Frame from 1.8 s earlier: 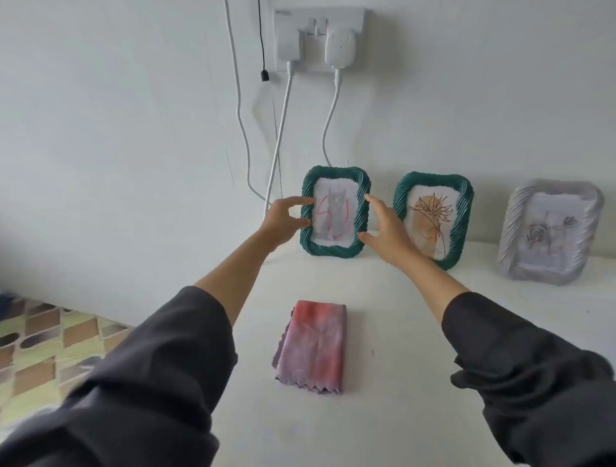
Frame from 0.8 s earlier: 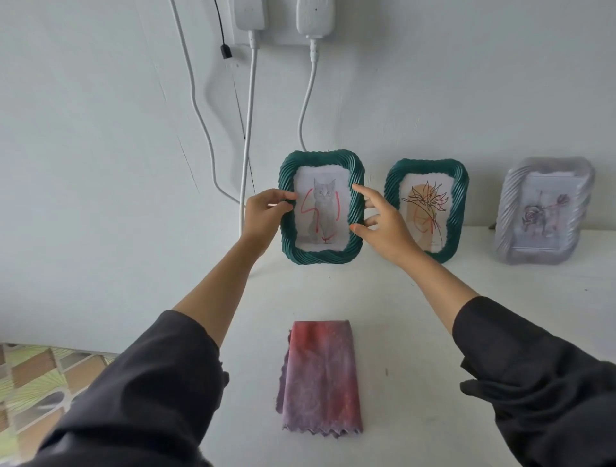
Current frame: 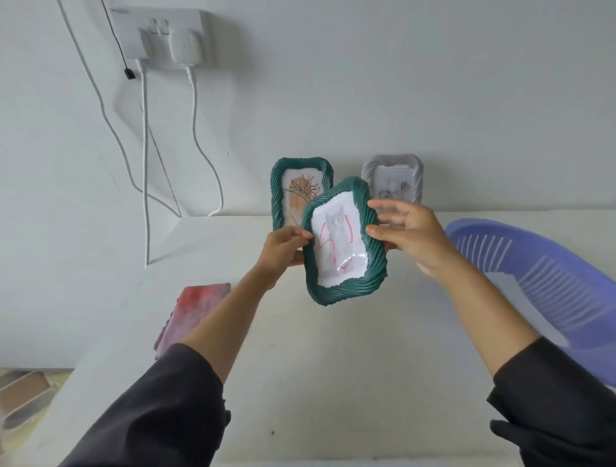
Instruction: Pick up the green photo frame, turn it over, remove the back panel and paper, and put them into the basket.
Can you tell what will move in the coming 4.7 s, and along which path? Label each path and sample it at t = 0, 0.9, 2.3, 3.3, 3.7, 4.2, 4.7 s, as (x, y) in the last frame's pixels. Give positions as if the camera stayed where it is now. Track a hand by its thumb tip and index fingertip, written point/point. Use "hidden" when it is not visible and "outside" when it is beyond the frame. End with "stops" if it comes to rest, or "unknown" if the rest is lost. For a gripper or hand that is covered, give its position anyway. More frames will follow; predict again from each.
green photo frame: (344, 241) (347, 314) stops
left hand: (303, 242)/(311, 241) (311, 291)/(303, 269) (314, 272)/(312, 272) (319, 366)/(322, 347) (321, 368)/(327, 358) (314, 310)/(315, 312) (314, 303)/(318, 305)
right hand: (366, 231)/(364, 205) (353, 320)/(351, 300) (362, 272)/(361, 276) (375, 372)/(379, 357) (374, 371)/(377, 367) (368, 318)/(365, 304) (368, 319)/(368, 304)

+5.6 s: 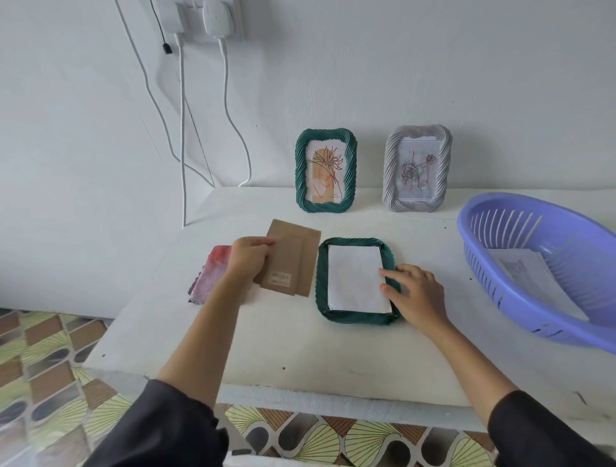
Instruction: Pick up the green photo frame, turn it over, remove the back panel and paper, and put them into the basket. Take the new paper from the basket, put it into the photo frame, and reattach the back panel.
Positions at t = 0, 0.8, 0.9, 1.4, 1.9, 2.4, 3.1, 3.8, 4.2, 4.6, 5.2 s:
brown cardboard back panel: (289, 257) (284, 275) stops
white paper with cat drawing: (357, 278) (357, 278) (357, 278) (359, 263) (441, 279) (460, 291) (458, 300) (458, 300) (458, 300) hidden hidden
white paper with cat drawing: (532, 282) (532, 282) (532, 282) (532, 282) (543, 272) (556, 259) (529, 278) (545, 230) (398, 260) (350, 283) (355, 274)
purple plastic basket: (547, 270) (547, 270) (547, 270) (547, 270) (567, 271) (562, 270) stops
left hand: (265, 252)/(275, 241) (337, 270)/(323, 265) (336, 271)/(325, 266) (334, 253)/(333, 253) (410, 277)/(406, 264) (445, 283)/(431, 271) (484, 240)/(475, 225) (494, 191)/(493, 209) (361, 248)/(369, 256) (331, 267)/(319, 249) (336, 273)/(330, 258)
right hand: (384, 284)/(379, 270) (383, 284)/(378, 269) (383, 285)/(378, 269) (390, 277)/(388, 260) (492, 275)/(489, 246) (487, 277)/(480, 254) (533, 306)/(558, 288) (544, 217)/(542, 225) (406, 245)/(413, 234) (375, 276)/(384, 259) (374, 285)/(376, 268)

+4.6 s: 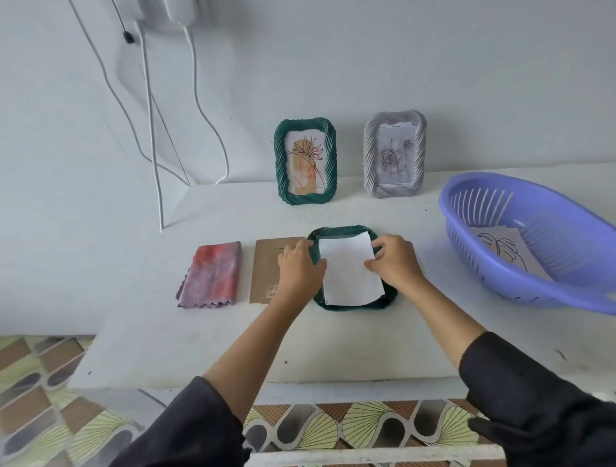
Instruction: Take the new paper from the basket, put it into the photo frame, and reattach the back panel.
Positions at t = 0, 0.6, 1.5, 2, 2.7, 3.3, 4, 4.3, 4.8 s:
brown cardboard back panel: (273, 269) (273, 269) (283, 270) (264, 253) (354, 259) (352, 261) (351, 265) stops
white paper with cat drawing: (349, 270) (356, 260) (383, 259) (383, 259) (383, 259) (383, 259) hidden hidden hidden
left hand: (322, 257)/(309, 240) (328, 262)/(319, 248) (282, 270)/(255, 251) (263, 250)/(245, 228) (351, 253)/(335, 242) (349, 257)/(331, 244) (343, 257)/(322, 265) (345, 260)/(321, 260) (335, 255)/(321, 263)
right hand: (366, 262)/(373, 245) (366, 270)/(365, 254) (367, 270)/(365, 254) (367, 265)/(364, 251) (376, 254)/(369, 246) (376, 257)/(369, 251) (375, 257)/(368, 246) (376, 256)/(367, 249) (376, 248)/(370, 250)

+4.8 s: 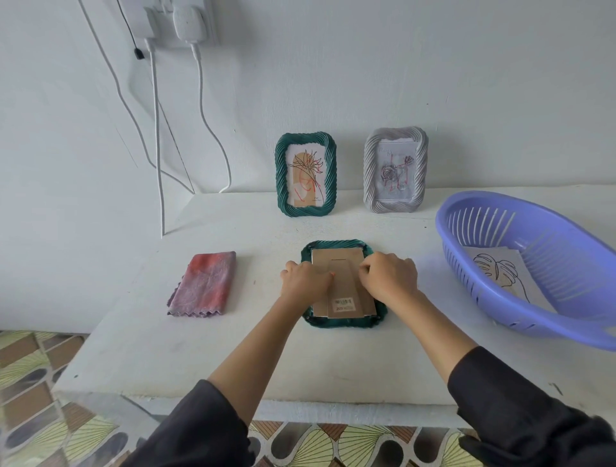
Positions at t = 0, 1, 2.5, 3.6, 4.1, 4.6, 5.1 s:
left hand: (326, 270)/(314, 277) (313, 286)/(319, 277) (316, 317)/(318, 305) (316, 308)/(312, 306) (303, 258)/(304, 267) (317, 245)/(315, 237) (317, 246)/(318, 244)
right hand: (368, 264)/(363, 266) (364, 286)/(365, 281) (367, 322)/(362, 305) (366, 309)/(368, 312) (366, 274)/(364, 271) (360, 248)/(362, 240) (359, 248)/(361, 240)

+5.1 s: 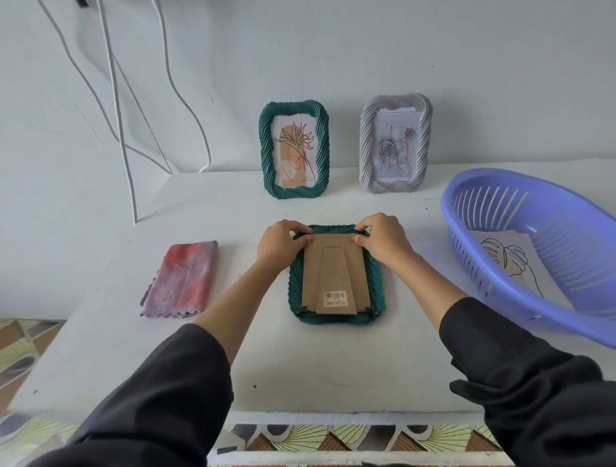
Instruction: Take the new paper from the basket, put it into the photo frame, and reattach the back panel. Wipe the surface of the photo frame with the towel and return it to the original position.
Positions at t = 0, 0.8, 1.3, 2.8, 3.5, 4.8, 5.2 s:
green photo frame: (336, 274) (336, 274) (337, 274) (311, 283) stops
white paper with cat drawing: hidden hidden hidden (294, 300) (290, 300) (275, 300) (276, 273)
pink and purple towel: (181, 279) (181, 279) (181, 279) (181, 279) (181, 279) (335, 213) (321, 285)
left hand: (309, 233)/(309, 230) (308, 231)/(308, 229) (292, 257)/(303, 249) (274, 265)/(281, 259) (235, 251)/(197, 231) (273, 252)/(271, 235) (269, 257)/(271, 237)
right hand: (355, 234)/(358, 225) (361, 236)/(358, 242) (374, 270)/(368, 253) (341, 260)/(344, 237) (341, 260)/(343, 236) (344, 226)/(338, 195) (321, 293)/(286, 280)

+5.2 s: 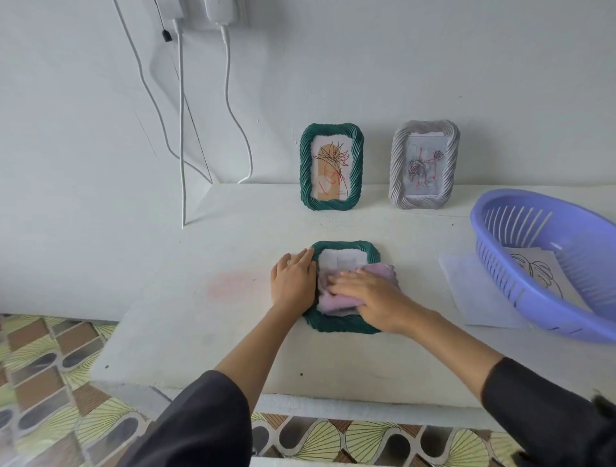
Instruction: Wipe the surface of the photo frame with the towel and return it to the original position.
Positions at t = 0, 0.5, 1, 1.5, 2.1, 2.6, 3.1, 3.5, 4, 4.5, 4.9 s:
green photo frame: (345, 287) (345, 287) (344, 286) (345, 286) (346, 287) (346, 287) (346, 287) (347, 284) (287, 203) (247, 161) (248, 164)
white paper with cat drawing: (342, 265) (345, 275) (346, 273) (349, 268) (373, 306) (373, 306) (373, 306) (376, 289) (225, 143) (183, 111) (184, 113)
pink and purple towel: (354, 290) (367, 299) (365, 291) (358, 288) (369, 243) (244, 257) (233, 273) (240, 276) stops
left hand: (309, 260)/(309, 243) (309, 261)/(311, 245) (309, 261)/(311, 244) (309, 260)/(311, 244) (396, 237)/(356, 214) (269, 255)/(251, 231) (266, 252)/(243, 238) (310, 275)/(304, 283) (259, 212)/(255, 199) (227, 172)/(224, 162) (230, 176)/(227, 166)
right hand: (357, 296)/(325, 283) (383, 306)/(344, 302) (381, 294)/(343, 293) (367, 293)/(331, 293) (382, 225)/(353, 233) (405, 223)/(362, 231) (384, 271)/(395, 272) (370, 283)/(384, 294) (312, 210)/(307, 197) (271, 172)/(271, 161) (268, 175)/(271, 167)

